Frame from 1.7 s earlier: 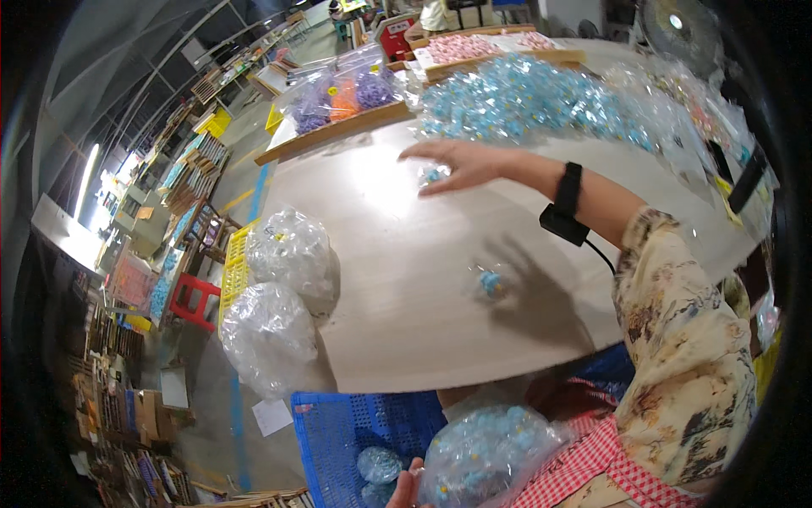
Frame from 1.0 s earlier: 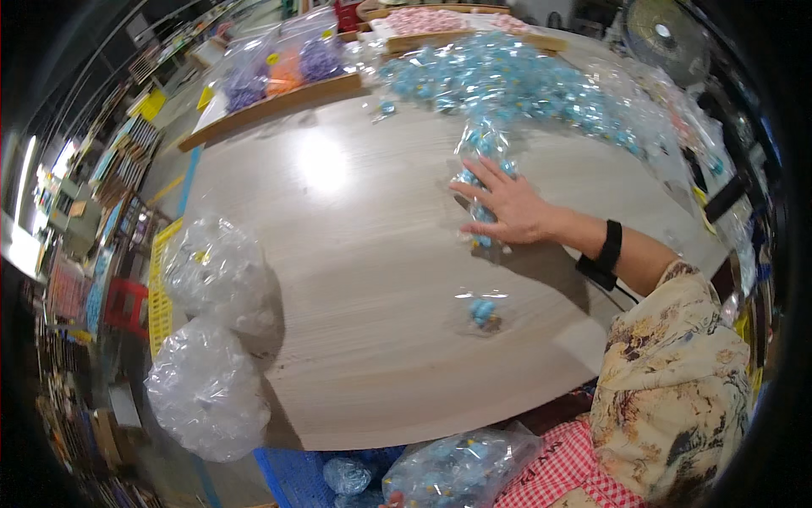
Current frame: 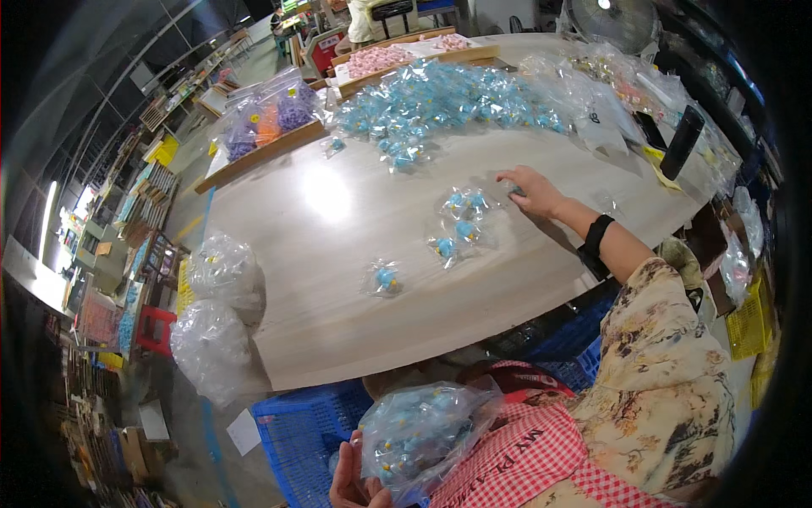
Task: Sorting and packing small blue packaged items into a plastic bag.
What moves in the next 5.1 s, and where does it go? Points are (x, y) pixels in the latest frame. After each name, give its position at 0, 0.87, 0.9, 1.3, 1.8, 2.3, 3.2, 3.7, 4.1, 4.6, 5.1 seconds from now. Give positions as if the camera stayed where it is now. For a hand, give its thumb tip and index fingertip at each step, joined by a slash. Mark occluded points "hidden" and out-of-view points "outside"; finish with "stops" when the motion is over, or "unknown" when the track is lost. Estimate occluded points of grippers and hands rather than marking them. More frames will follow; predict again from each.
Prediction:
clear plastic bag of blue items: (421, 438) (414, 432) (411, 431) (396, 413) (391, 421) (401, 426) (421, 448) (418, 445) (384, 428) (370, 419) (389, 429)
small blue packaged item: (401, 161) (401, 161) (401, 161) (400, 159) (371, 192) (339, 189) stops
small blue packaged item: hidden hidden hidden hidden (407, 176) (421, 145) hidden hidden hidden hidden hidden
small empty clear wrapper: hidden hidden hidden hidden hidden hidden (374, 172) (374, 172) (382, 167) (388, 164) (316, 268)
left hand: (392, 491)/(342, 448) (382, 486)/(341, 440) (382, 487)/(341, 439) (371, 476)/(335, 436) (369, 478)/(336, 439) (377, 477)/(335, 434) (370, 484)/(335, 435) (371, 478)/(329, 436) (371, 481)/(335, 438) (368, 472)/(336, 428) (384, 478)/(350, 429)
right hand: (512, 197)/(495, 178) (465, 137)/(444, 134) (462, 137)/(441, 133) (410, 171)/(403, 141) (420, 182)/(392, 171) (403, 140)/(395, 120) (410, 458)/(375, 462) (390, 467)/(370, 458) (373, 188)/(346, 171) (391, 158)/(388, 157) (336, 259)/(325, 263)

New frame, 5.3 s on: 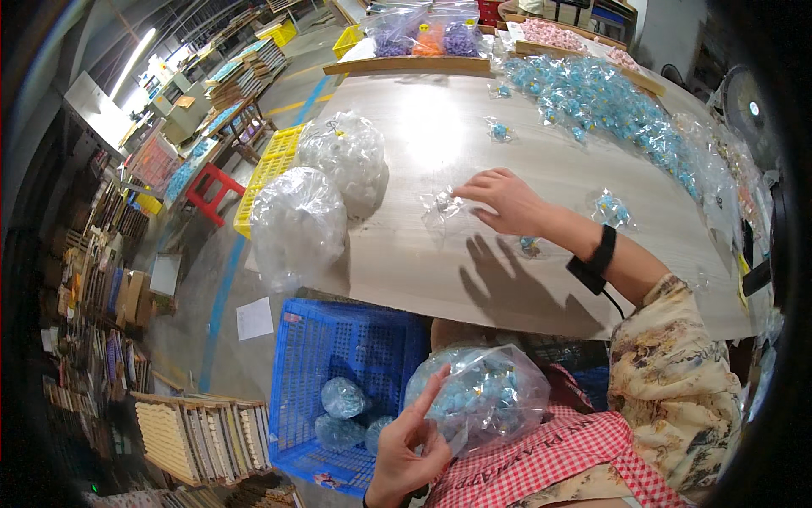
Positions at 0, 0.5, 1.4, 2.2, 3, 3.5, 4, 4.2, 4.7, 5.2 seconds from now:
clear plastic bag of blue items: (477, 398) (486, 414) (488, 411) (472, 419) (508, 400) (500, 393) (504, 387) (500, 381) (515, 405) (478, 404)
left hand: (443, 444)/(435, 378) (416, 445)/(421, 408) (470, 474)/(466, 477) (404, 477)/(397, 480) (407, 443)/(410, 434) (373, 444)/(381, 433) (396, 469)/(399, 462) (409, 470)/(409, 464) (370, 419)/(367, 427) (420, 464)/(417, 457)
right hand: (481, 217)/(461, 206) (543, 399)/(510, 394) (574, 415)/(561, 390) (598, 359)/(597, 348) (583, 434)/(566, 422) (546, 386)/(529, 386) (547, 383)/(548, 371) (540, 363)/(549, 342) (532, 378)/(549, 361) (554, 367)/(546, 348)

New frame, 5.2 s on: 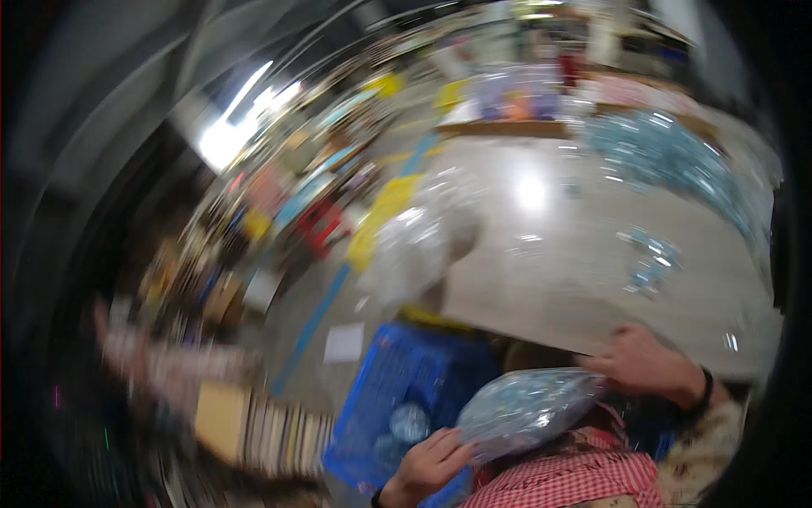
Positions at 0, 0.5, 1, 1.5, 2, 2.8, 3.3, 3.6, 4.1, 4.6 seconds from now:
clear plastic bag of blue items: (527, 410) (532, 410) (513, 413) (516, 419) (523, 409) (521, 405) (519, 417) (514, 430) (520, 421) (515, 418)
left hand: (467, 458)/(466, 449) (491, 464)/(483, 462) (493, 447)/(435, 399) (495, 407)/(518, 414) (512, 416)/(507, 411) (525, 413)/(518, 410) (473, 411)/(501, 429) (516, 417)/(538, 441) (528, 415)/(538, 421) (531, 431)/(536, 419)
right hand: (596, 389)/(590, 369) (614, 374)/(617, 351) (561, 368)/(541, 379) (557, 365)/(555, 386) (521, 412)/(519, 389) (520, 405)/(522, 391) (559, 351)/(556, 378) (539, 394)/(530, 408) (537, 390)/(533, 402) (515, 444)/(470, 431)

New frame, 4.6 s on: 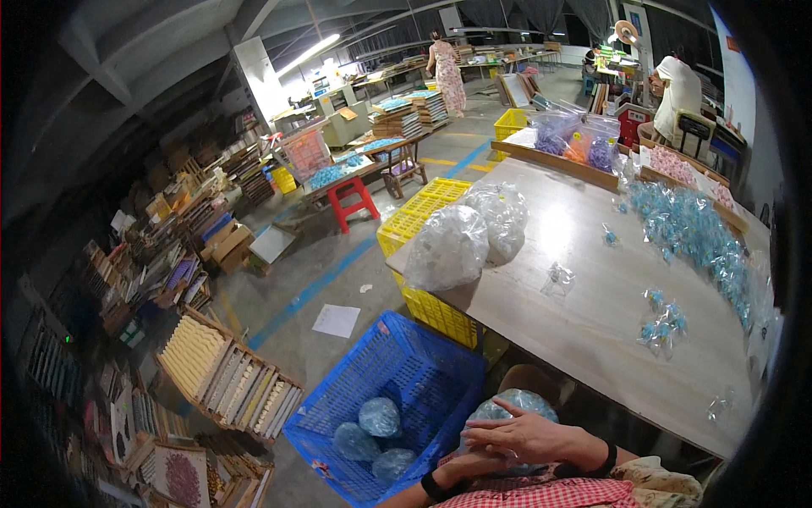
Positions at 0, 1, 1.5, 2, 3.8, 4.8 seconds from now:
clear plastic bag of blue items: (510, 428) (510, 429) (505, 433) (506, 430) (489, 408) (501, 395)
left hand: (520, 446)/(526, 436) (510, 448)/(515, 446) (504, 444)/(504, 442) (496, 425)/(484, 426) (499, 421)/(506, 408) (494, 423)/(498, 432)
right hand: (503, 454)/(468, 429) (530, 431)/(520, 419) (506, 432)/(489, 417) (511, 424)/(509, 417) (500, 432)/(487, 425) (514, 428)/(512, 426)

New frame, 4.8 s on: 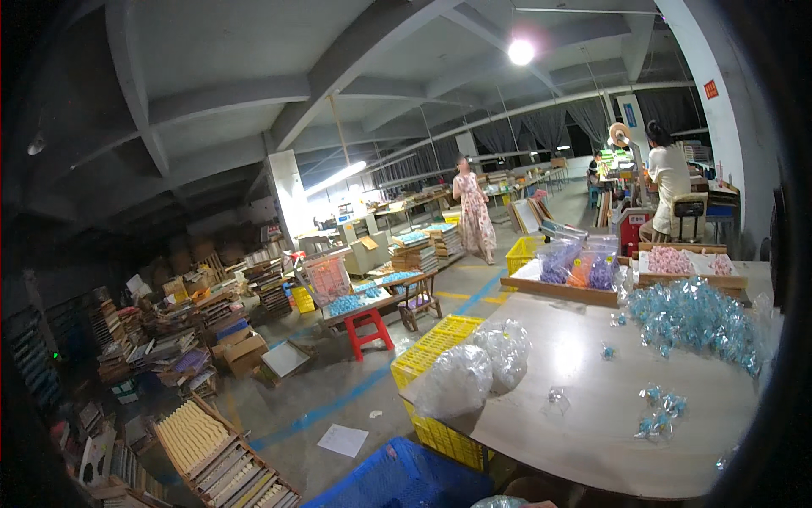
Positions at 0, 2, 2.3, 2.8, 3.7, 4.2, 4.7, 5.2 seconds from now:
clear plastic bag of blue items: (500, 503) outside outside outside outside (514, 507) (505, 505) (505, 504)

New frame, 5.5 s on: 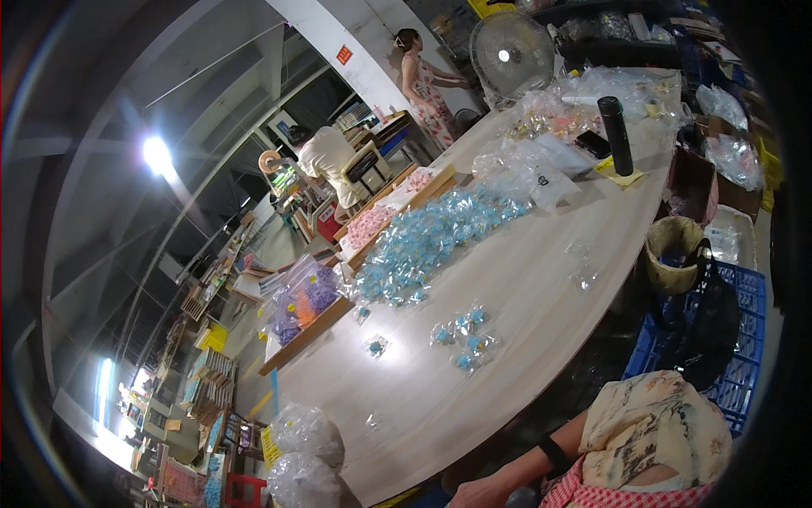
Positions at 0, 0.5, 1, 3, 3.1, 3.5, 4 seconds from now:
clear plastic bag of blue items: (454, 507) (452, 507) (450, 507) outside outside outside outside
right hand: outside outside/(469, 503) outside/(473, 501) outside outside outside outside

